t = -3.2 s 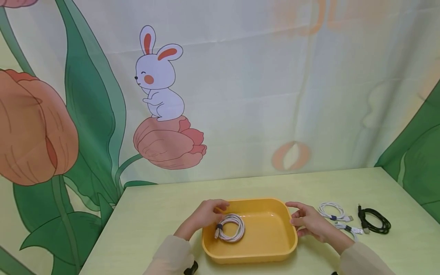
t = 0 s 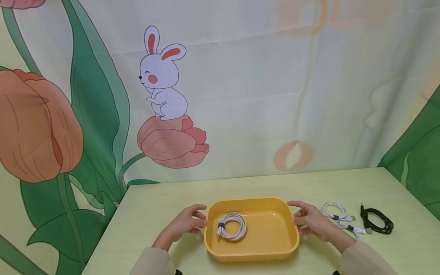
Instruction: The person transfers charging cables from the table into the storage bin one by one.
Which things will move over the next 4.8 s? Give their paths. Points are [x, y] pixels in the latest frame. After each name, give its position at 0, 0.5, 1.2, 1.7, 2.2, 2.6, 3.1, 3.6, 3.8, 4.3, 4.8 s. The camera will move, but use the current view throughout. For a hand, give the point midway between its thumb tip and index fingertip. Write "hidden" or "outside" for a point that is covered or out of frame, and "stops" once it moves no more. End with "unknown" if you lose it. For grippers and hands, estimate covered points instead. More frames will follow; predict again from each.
right hand: [277, 203] [277, 203] [277, 203] [277, 203] [277, 203] [277, 203] [280, 204] [283, 204] [285, 203] [290, 201] [294, 199]

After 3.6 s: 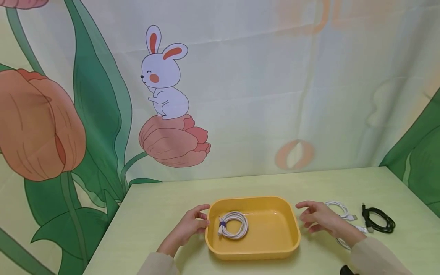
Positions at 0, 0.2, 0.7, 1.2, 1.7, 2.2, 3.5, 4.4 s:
right hand: [284, 203] [287, 202] [291, 200] [295, 198] [300, 196] [305, 196] [318, 194] [323, 193]

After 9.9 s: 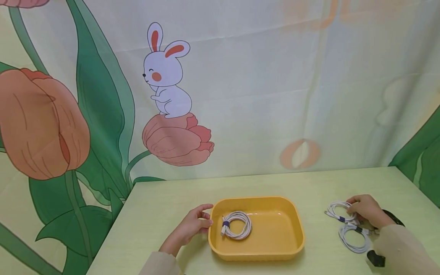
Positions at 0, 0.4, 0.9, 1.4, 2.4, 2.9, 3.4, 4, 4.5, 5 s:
coiled white charging cable with purple strap: [342, 212] [341, 211] [342, 210] [340, 209] [333, 204] [328, 202] [324, 201] [321, 200] [316, 199] [312, 200]
right hand: [329, 200] [329, 199] [329, 198] [328, 197] [320, 191] [315, 189] [312, 188] [308, 187] [304, 186] [301, 186]

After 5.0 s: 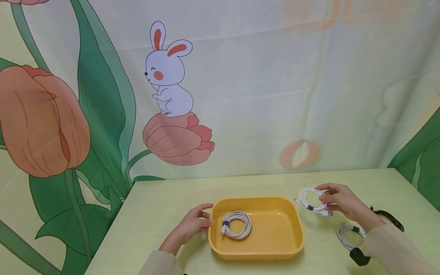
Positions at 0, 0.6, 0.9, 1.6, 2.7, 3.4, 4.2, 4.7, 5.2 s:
coiled white charging cable with purple strap: [312, 200] [306, 202] [303, 202] [296, 208] [286, 215] [282, 218] [275, 222] [272, 224] [268, 228]
right hand: [301, 186] [295, 188] [292, 189] [286, 193] [276, 199] [272, 201] [266, 205] [262, 207] [260, 210]

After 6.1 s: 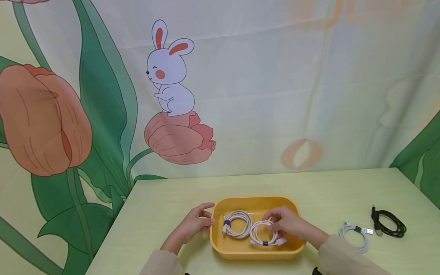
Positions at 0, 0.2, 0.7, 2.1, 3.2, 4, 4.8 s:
coiled white charging cable with purple strap: [265, 233] [264, 234] [261, 238] [258, 243] [256, 244] stops
right hand: [256, 215] [254, 216] [252, 219] [250, 225] [247, 227] stops

